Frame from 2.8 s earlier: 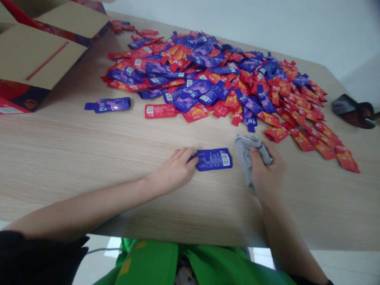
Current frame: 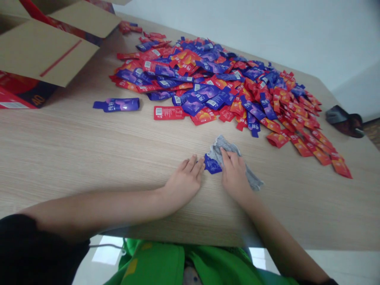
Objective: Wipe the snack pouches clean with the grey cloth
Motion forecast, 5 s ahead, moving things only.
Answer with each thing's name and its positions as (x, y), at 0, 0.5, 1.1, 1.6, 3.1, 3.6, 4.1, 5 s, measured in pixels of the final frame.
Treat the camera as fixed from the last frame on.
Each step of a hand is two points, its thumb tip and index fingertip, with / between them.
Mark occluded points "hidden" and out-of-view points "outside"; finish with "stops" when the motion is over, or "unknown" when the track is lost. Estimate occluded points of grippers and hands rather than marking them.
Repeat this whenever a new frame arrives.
grey cloth: (232, 158) (217, 155) (237, 159) (230, 159) (230, 159) (230, 159) (230, 159) (237, 164)
purple snack pouch: (214, 163) (226, 158) (221, 161) (225, 133) hidden hidden hidden hidden
purple snack pouch: hidden hidden hidden hidden hidden (211, 32) (213, 52) (218, 163)
left hand: (196, 177)/(203, 167) (197, 176)/(202, 166) (216, 165)/(206, 150) (211, 135)/(220, 132) (204, 77)/(207, 70) (201, 46)/(198, 45) (203, 49)/(198, 54) (196, 160)/(203, 153)
right hand: (226, 167)/(221, 148) (212, 167)/(202, 152) (245, 164)/(241, 151) (230, 140)/(221, 130) unknown

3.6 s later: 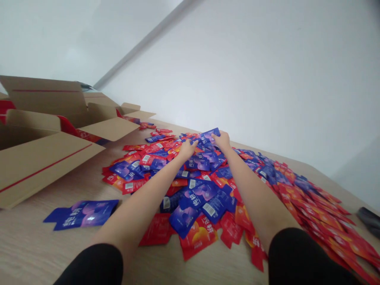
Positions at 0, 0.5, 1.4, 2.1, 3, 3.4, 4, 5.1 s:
grey cloth: outside outside outside outside (224, 270) outside outside outside
purple snack pouch: (208, 137) (211, 157) outside outside outside outside outside outside
left hand: (201, 146)/(198, 144) (202, 155)/(197, 158) outside outside outside outside unknown
right hand: (210, 134)/(210, 134) (219, 153)/(218, 153) outside outside outside outside outside outside

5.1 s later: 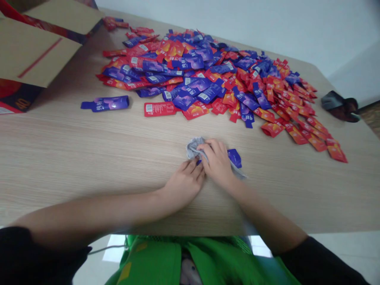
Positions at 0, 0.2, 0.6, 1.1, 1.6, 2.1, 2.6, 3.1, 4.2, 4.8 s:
grey cloth: (203, 150) (216, 146) (232, 148) (240, 143) (227, 154) (209, 156) (230, 149) (243, 156) (220, 166) (228, 148)
purple snack pouch: (224, 159) (214, 163) (218, 161) (221, 161) (216, 161) (224, 160) (217, 160) (221, 159) (203, 149) (204, 152)
left hand: (200, 179)/(205, 169) (199, 179)/(207, 168) (200, 178)/(207, 167) (200, 178)/(207, 167) (200, 177)/(208, 166) (200, 178)/(206, 167) (200, 177)/(208, 167) (200, 177)/(208, 166) (204, 166)/(202, 150) (200, 161)/(202, 146)
right hand: (206, 152)/(201, 149) (218, 152)/(214, 147) (231, 145)/(221, 141) (239, 146)/(234, 139) (226, 155)/(224, 142) (210, 154)/(209, 149) (228, 146)/(227, 140) (241, 150)/(240, 144) (220, 156)/(215, 152) (224, 141)/(220, 133)

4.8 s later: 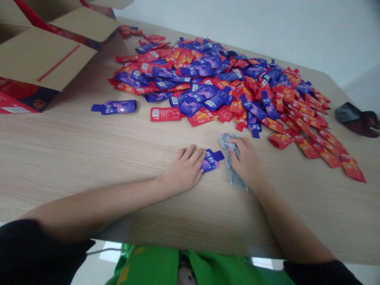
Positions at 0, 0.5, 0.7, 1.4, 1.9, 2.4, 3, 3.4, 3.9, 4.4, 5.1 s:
grey cloth: (233, 158) (230, 156) (237, 154) (222, 150) (234, 148) (218, 161) (228, 157) (207, 151) (222, 148) (227, 154) (227, 153)
purple snack pouch: (208, 161) (202, 158) (207, 147) (203, 152) (202, 165) (205, 160) (209, 160) (203, 161) (208, 161) stops
left hand: (203, 170)/(206, 154) (199, 164)/(205, 144) (196, 156)/(205, 148) (202, 165)/(204, 151) (199, 161)/(210, 157) (204, 171)/(194, 160) (198, 176)/(197, 158) (196, 178)/(197, 164) (191, 179)/(197, 163) (189, 180)/(196, 164) (189, 181)/(197, 163)
right hand: (229, 150)/(225, 142) (231, 149)/(227, 143) (238, 146)/(236, 140) (218, 146)/(212, 140) (235, 138)/(234, 134) (221, 159)/(215, 152) (225, 148)/(221, 141) (207, 155)/(205, 144) (221, 149)/(219, 138) (228, 152)/(229, 145) (229, 154)/(229, 146)

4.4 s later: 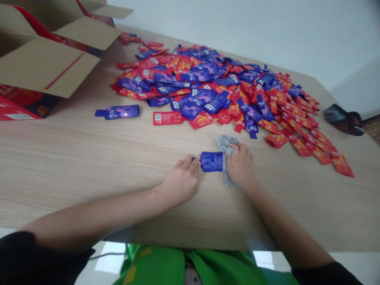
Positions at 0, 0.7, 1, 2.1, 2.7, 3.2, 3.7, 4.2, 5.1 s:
grey cloth: (227, 155) (227, 154) (215, 151) (217, 154) (205, 157) (217, 150) (228, 153) (230, 157) (249, 171)
left hand: (193, 181)/(199, 165) (193, 182)/(199, 165) (194, 183)/(200, 166) (197, 180)/(200, 165) (197, 177)/(200, 165) (197, 178)/(200, 165) (197, 176)/(200, 165) (197, 176)/(200, 164) (206, 163)/(205, 158)
right hand: (229, 154)/(229, 146) (230, 155)/(229, 148) (218, 151)/(215, 143) (220, 155)/(217, 147) (209, 155)/(206, 149) (220, 151)/(214, 145) (228, 150)/(224, 145) (234, 154)/(229, 148) (225, 160)/(217, 151)

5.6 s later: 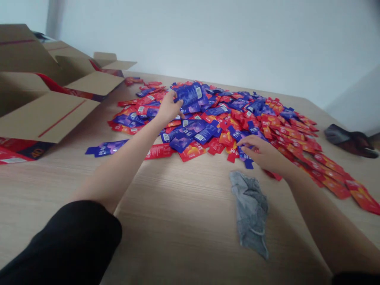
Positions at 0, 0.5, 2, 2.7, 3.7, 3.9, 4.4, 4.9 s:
grey cloth: (250, 211) (250, 211) (250, 211) (242, 190) (190, 188) (211, 184) (199, 192) (241, 192)
purple snack pouch: (189, 95) (185, 100) (181, 105) stops
red snack pouch: hidden hidden (208, 204) (206, 198) (211, 198) (228, 199) (223, 203) (219, 203)
left hand: (181, 103)/(180, 96) (179, 104)/(170, 97) (194, 201)/(206, 193) (189, 214)/(194, 196) (188, 222)/(191, 208) (186, 218)/(196, 200) (193, 223)/(199, 202) (193, 221)/(199, 202)
right hand: (243, 147)/(237, 146) (235, 140)/(237, 132) (211, 177)/(205, 185) (245, 185)/(238, 172) (192, 189)/(189, 177) (213, 187)/(210, 176) (205, 193)/(197, 183) (243, 192)/(236, 183)

